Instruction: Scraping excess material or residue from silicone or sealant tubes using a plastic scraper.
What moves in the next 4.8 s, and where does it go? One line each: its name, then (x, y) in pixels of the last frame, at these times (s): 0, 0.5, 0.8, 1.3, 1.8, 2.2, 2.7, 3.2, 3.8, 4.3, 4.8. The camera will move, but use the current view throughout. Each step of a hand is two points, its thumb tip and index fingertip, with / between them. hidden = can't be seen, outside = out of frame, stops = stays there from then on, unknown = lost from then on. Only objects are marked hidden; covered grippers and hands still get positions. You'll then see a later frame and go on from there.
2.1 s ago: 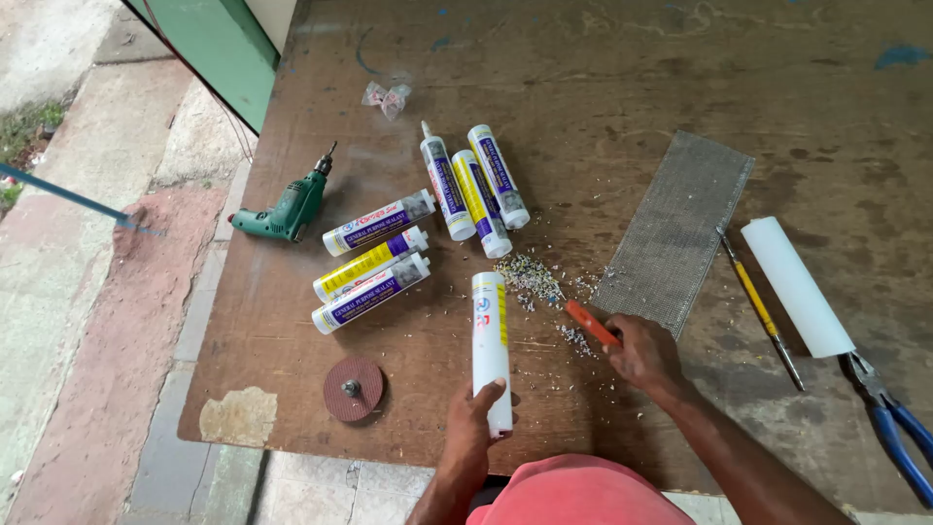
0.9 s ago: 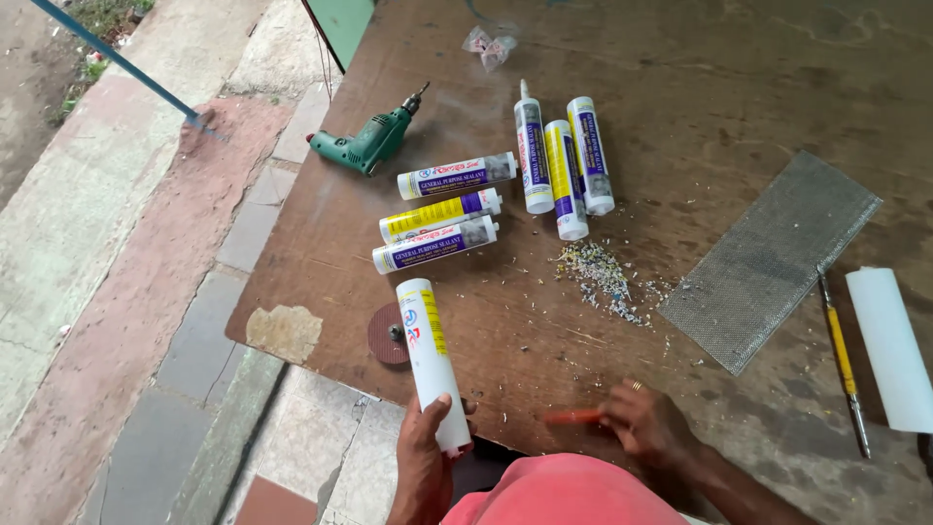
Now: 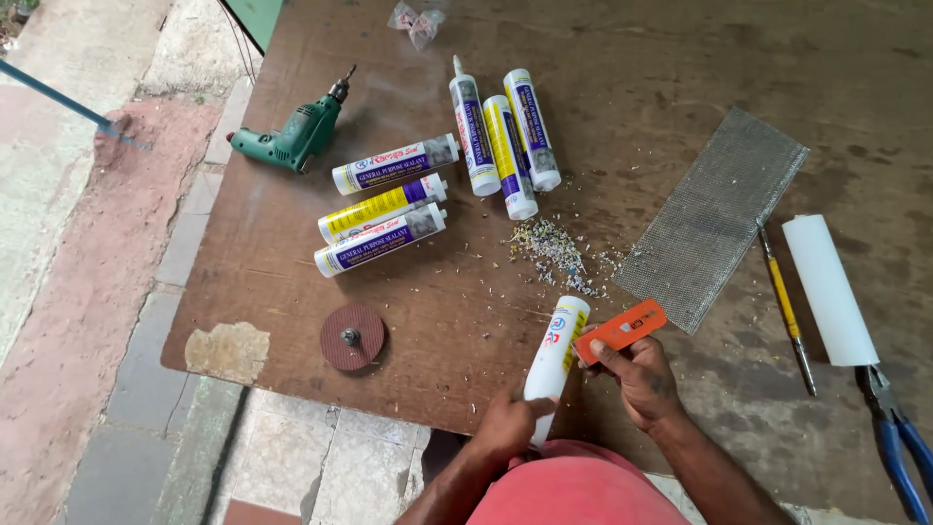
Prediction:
orange plastic scraper: (620, 331) (589, 340) (605, 319) (602, 305) (599, 300) (578, 330) (588, 313) (566, 350) (563, 352) (571, 350) (564, 347)
left hand: (551, 401)/(540, 383) (548, 403)/(528, 376) (547, 405)/(534, 376) (542, 403)/(529, 377) (542, 403)/(531, 377) (536, 406)/(523, 374) (534, 407)/(520, 372) (529, 401)/(515, 413) (534, 402)/(520, 384) (533, 401)/(526, 385) (533, 394)/(524, 375)
right hand: (598, 346)/(589, 339) (565, 362)/(559, 357) (582, 338)/(579, 336) (576, 325)/(574, 321) (575, 324)/(574, 321) (562, 345)/(559, 340) (563, 334)/(560, 330) (549, 368)/(545, 367) (549, 365)/(546, 358) (555, 365)/(552, 357) (550, 359)/(549, 354)

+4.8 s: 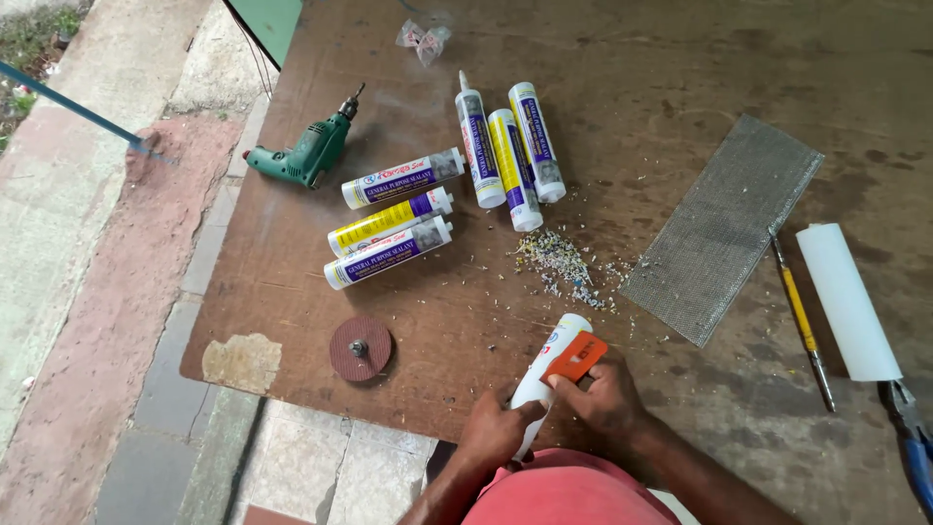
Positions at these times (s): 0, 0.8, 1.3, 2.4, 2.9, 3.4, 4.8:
white sealant tube with partly scraped yellow label: (544, 378) (548, 387) (545, 388) (527, 387) hidden hidden (561, 361)
orange plastic scraper: (574, 359) (632, 301) (628, 303) (557, 264) (560, 248) (563, 228) (609, 324)
right hand: (559, 371)/(559, 366) (603, 314)/(601, 318) (603, 317)/(603, 320) (582, 271)/(582, 271) (562, 242)/(554, 232) (547, 282)/(531, 271) (585, 341)/(584, 336)

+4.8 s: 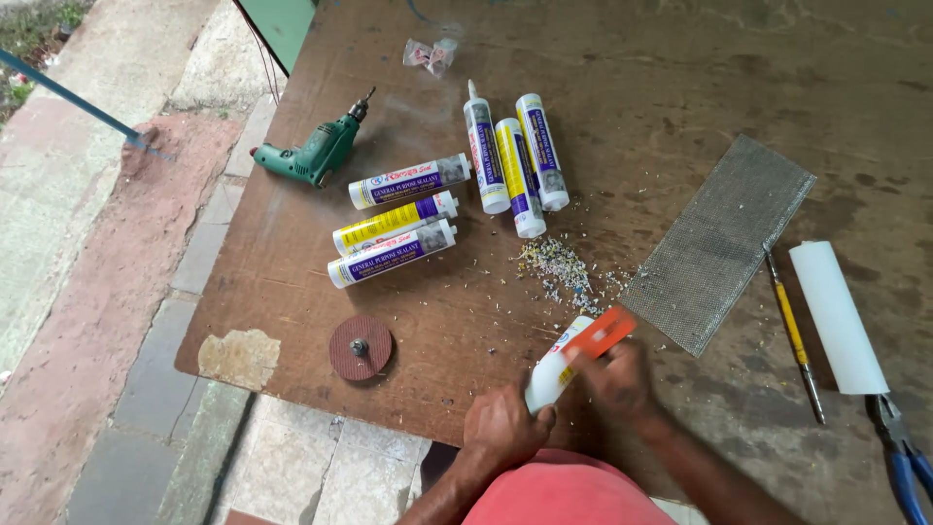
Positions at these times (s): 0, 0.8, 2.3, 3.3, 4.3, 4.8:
orange plastic scraper: (599, 335) (634, 321) (593, 350) (589, 355) (595, 351) (585, 348)
right hand: (575, 353)/(574, 348) (601, 336)/(599, 336) (576, 358)/(573, 354) (574, 360)/(571, 357) (575, 359)/(574, 354) (569, 354)/(569, 350)

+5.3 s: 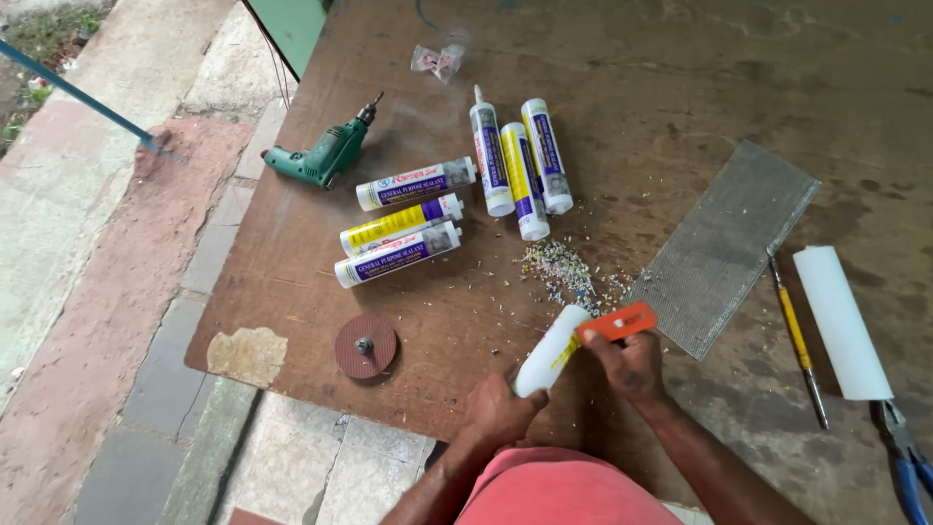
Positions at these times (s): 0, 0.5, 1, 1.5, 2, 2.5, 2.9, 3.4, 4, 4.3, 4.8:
orange plastic scraper: (617, 324) (624, 302) (617, 303) (613, 320) (626, 303) (622, 302) (624, 302) (637, 303) (628, 308) (576, 353) (568, 351)
left hand: (540, 394)/(517, 368) (541, 399)/(522, 374) (539, 402)/(527, 381) (537, 408)/(530, 392) (542, 404)/(528, 385) (545, 407)/(523, 379) (544, 411)/(522, 380) (539, 412)/(516, 382) (542, 408)/(532, 403) (543, 404)/(536, 402) (540, 406)/(529, 395)
right hand: (583, 337)/(579, 334) (593, 316)/(594, 314) (588, 321)/(586, 320) (586, 336)/(582, 335) (598, 321)/(597, 318) (592, 324)/(593, 323) (597, 325)/(596, 325) (605, 322)/(604, 321) (600, 321)/(599, 323) (561, 361)/(558, 357) (560, 360)/(558, 358)

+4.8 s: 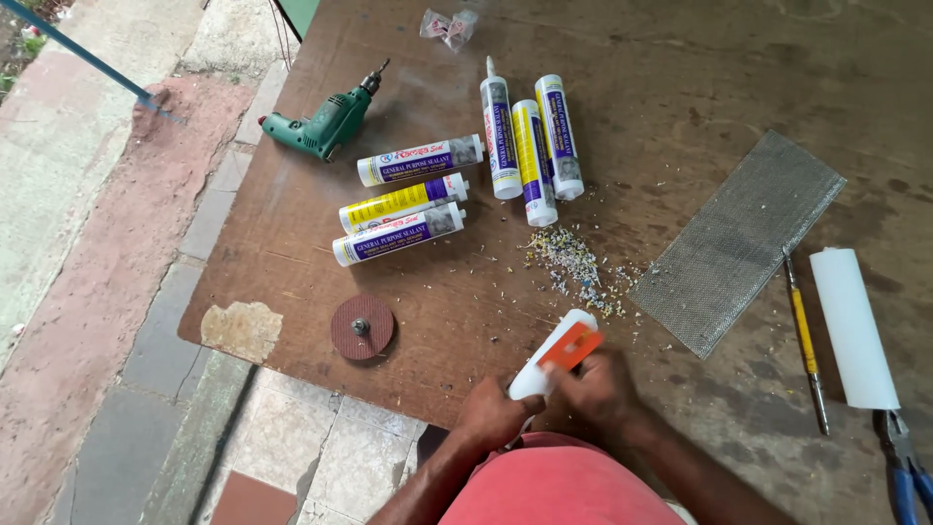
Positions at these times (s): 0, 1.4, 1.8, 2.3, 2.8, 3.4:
orange plastic scraper: (570, 347) (609, 314) (638, 296) (633, 289) (591, 337) (587, 343)
right hand: (561, 356)/(560, 353) (582, 331)/(579, 328) (602, 312)/(602, 312) (604, 305)/(600, 304) (563, 358)/(560, 357) (567, 351)/(566, 347)

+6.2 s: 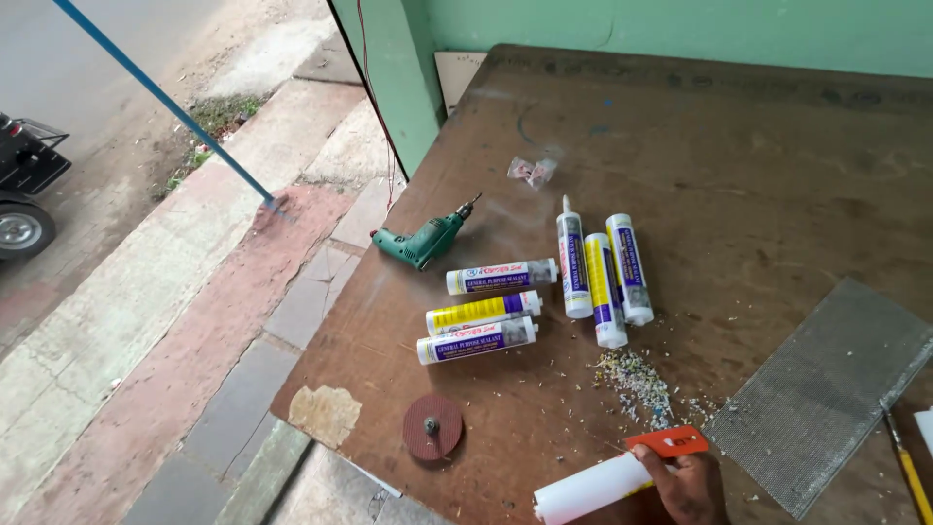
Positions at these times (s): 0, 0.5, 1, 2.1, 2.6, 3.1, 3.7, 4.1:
white sealant tube with partly scraped yellow label: (595, 489) (591, 483) (576, 471) (620, 466) stops
orange plastic scraper: (666, 443) (659, 444) (652, 419) (670, 446) (657, 438) (655, 447) (688, 408) (669, 435)
right hand: (642, 450)/(638, 445) (638, 447)/(632, 444) (632, 435)/(626, 433) (651, 452)/(649, 446) (640, 451)/(642, 446) (637, 457)/(638, 450) (667, 425)/(667, 423) (647, 450)/(651, 445)

